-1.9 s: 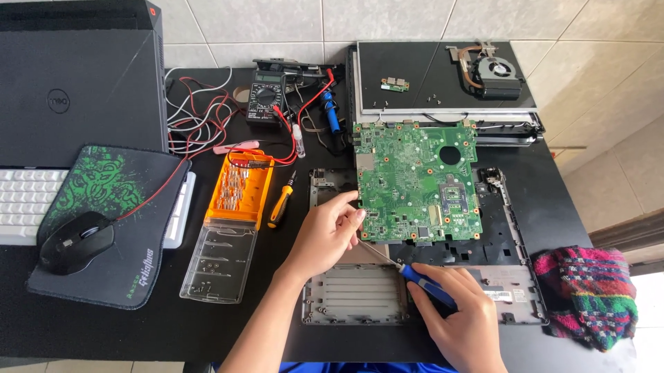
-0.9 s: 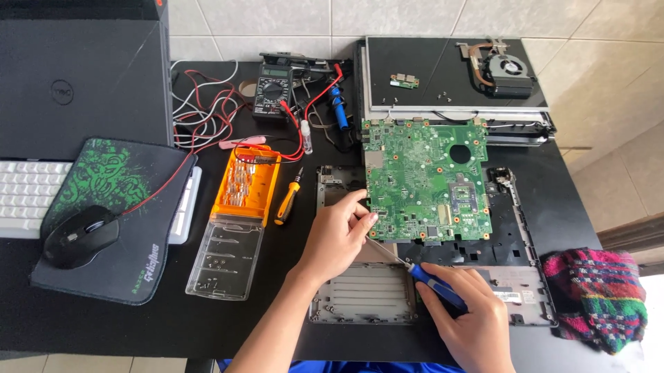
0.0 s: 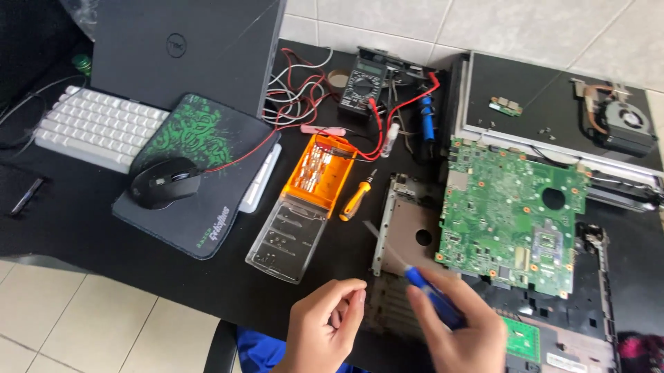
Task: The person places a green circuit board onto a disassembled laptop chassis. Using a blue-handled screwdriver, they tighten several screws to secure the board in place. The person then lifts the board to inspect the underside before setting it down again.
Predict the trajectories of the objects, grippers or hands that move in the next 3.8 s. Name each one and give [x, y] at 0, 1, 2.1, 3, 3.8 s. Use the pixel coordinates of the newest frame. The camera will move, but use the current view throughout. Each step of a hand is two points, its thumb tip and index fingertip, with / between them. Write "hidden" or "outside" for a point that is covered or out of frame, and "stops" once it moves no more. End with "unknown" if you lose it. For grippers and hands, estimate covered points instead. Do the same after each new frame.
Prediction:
blue-handled screwdriver: [421, 284] [336, 248] [357, 257] [410, 271] [427, 261]
left hand: [362, 294]/[368, 292] [253, 250]/[245, 240] [241, 253]/[243, 245] [341, 273]/[346, 271] [345, 279]/[351, 281]
right hand: [411, 291]/[415, 277] [330, 254]/[335, 244] [351, 264]/[355, 257] [408, 277]/[411, 272] [422, 272]/[437, 259]

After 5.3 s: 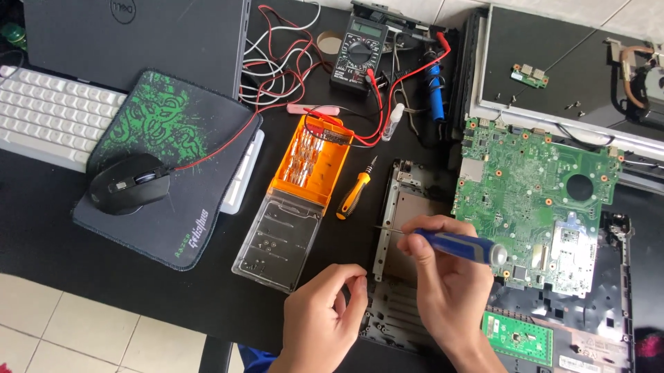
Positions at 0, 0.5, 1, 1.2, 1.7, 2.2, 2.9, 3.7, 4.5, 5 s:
blue-handled screwdriver: [440, 241] [440, 242] [449, 242] [456, 239] [499, 232] [534, 242] [540, 264] [558, 270] [612, 299] [636, 298]
tiny metal screw: [376, 227] [374, 229] [376, 232] [379, 233] [400, 233] [433, 249] [451, 271] [450, 277] hidden hidden
left hand: [360, 282]/[365, 282] [360, 282]/[365, 283] [359, 270]/[366, 267] [361, 263]/[367, 258] [388, 247]/[388, 235] [432, 255]/[434, 237] [452, 277]/[455, 275] [446, 280]/[447, 277] [503, 305]/[507, 297] [570, 308]/[586, 305]
right hand: [416, 241]/[422, 227] [412, 241]/[418, 228] [423, 236]/[421, 227] [432, 232]/[427, 227] [481, 219]/[464, 226] [532, 231]/[513, 236] [546, 253]/[526, 253] [536, 263]/[520, 258] [577, 308]/[587, 259] [586, 306]/[599, 274]

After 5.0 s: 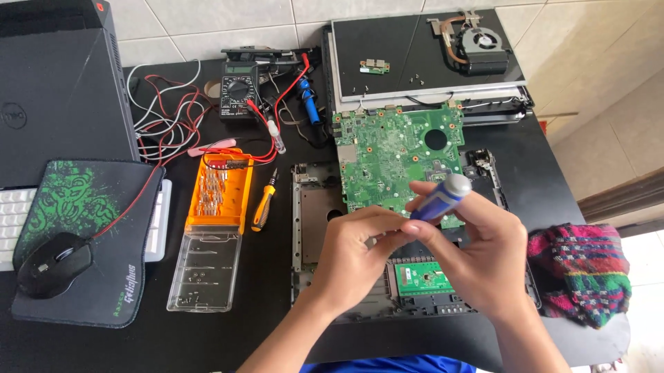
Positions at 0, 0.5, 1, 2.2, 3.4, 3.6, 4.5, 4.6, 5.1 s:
blue-handled screwdriver: [434, 206] [418, 199] [418, 205] [410, 230] [412, 232] [417, 233] [425, 237] [423, 237] [431, 234]
left hand: [413, 233]/[421, 226] [404, 221]/[413, 216] [404, 220]/[412, 223] [389, 230]/[403, 239] [366, 207]/[374, 201] [360, 203]/[344, 174] stops
right hand: [405, 225]/[411, 198] [411, 212]/[407, 171] [409, 219]/[407, 191] [422, 232]/[398, 214] [412, 249]/[407, 228] [416, 253]/[414, 229] [413, 254]/[457, 255] [418, 254]/[431, 246] [413, 240]/[439, 244]

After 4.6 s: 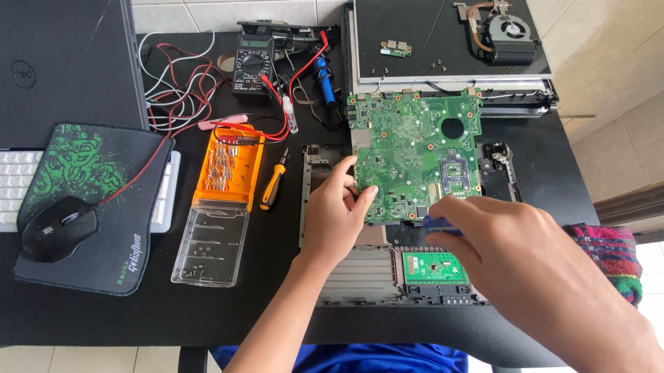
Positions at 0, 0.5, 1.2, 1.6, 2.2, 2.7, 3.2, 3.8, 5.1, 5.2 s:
blue-handled screwdriver: [439, 224] [447, 221] [450, 226] [445, 231] [450, 224] [452, 222] [452, 218] [451, 219] [456, 212] [459, 216]
right hand: [432, 240]/[446, 233] [428, 226]/[454, 232] [430, 233]/[459, 246] [439, 245]/[461, 259] [419, 218]/[498, 253] [420, 224]/[449, 229] [426, 223]/[437, 222] [436, 225]/[440, 223] [419, 208]/[470, 253] [419, 211]/[449, 227]

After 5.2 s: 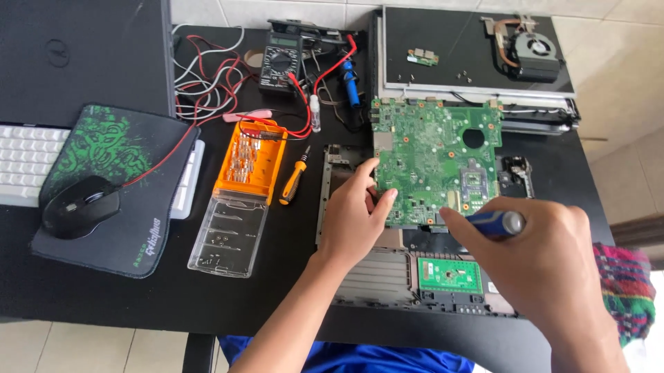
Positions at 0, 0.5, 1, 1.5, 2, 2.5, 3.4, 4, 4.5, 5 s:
blue-handled screwdriver: [483, 223] [450, 214] [286, 219] [264, 222] [269, 220] [331, 224] [433, 250] [444, 265] [449, 265] [451, 267]
tiny metal screw: hidden hidden hidden hidden hidden [254, 216] [352, 228] [362, 241] [369, 245] [368, 248]
left hand: [392, 191]/[377, 158] [343, 223]/[336, 201] [324, 243]/[315, 232] [319, 251]/[310, 232] [325, 255]/[314, 229] [314, 232]/[314, 217] [344, 237]/[337, 221] [367, 241]/[364, 239] [368, 247]/[370, 241] [368, 249]/[370, 245]
right hand: [444, 215]/[471, 233] [418, 210]/[428, 206] [274, 226]/[278, 215] [251, 226]/[256, 219] [254, 226]/[259, 218] [317, 228]/[320, 222] [423, 246]/[422, 247] [439, 265]/[433, 260] [445, 268]/[438, 262] [445, 269]/[440, 265]

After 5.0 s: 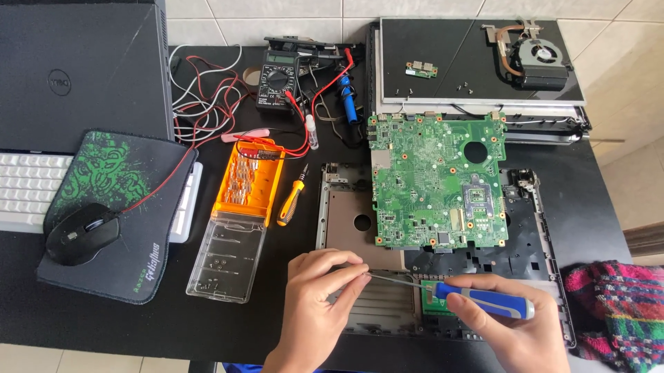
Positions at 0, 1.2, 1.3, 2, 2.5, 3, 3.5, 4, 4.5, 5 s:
blue-handled screwdriver: [456, 293] [472, 288] [476, 285] [517, 261] [502, 221] [483, 216] [479, 219] [482, 234] [494, 244] [497, 250]
left hand: [367, 276]/[370, 273] [385, 292]/[381, 293] [389, 297]/[389, 295] [436, 283]/[430, 290] [463, 243]/[464, 243] [452, 237]/[454, 241] [450, 237]/[452, 246] [453, 246]/[451, 246] [453, 253]/[457, 246] [453, 254]/[463, 254]
right hand: [449, 297]/[445, 290] [470, 273]/[470, 260] [474, 267]/[496, 237] [514, 263]/[534, 194] [493, 223]/[503, 154] [486, 226]/[482, 183] [486, 229]/[477, 191] [456, 261]/[494, 225] [478, 256]/[515, 234] [501, 258]/[501, 228]

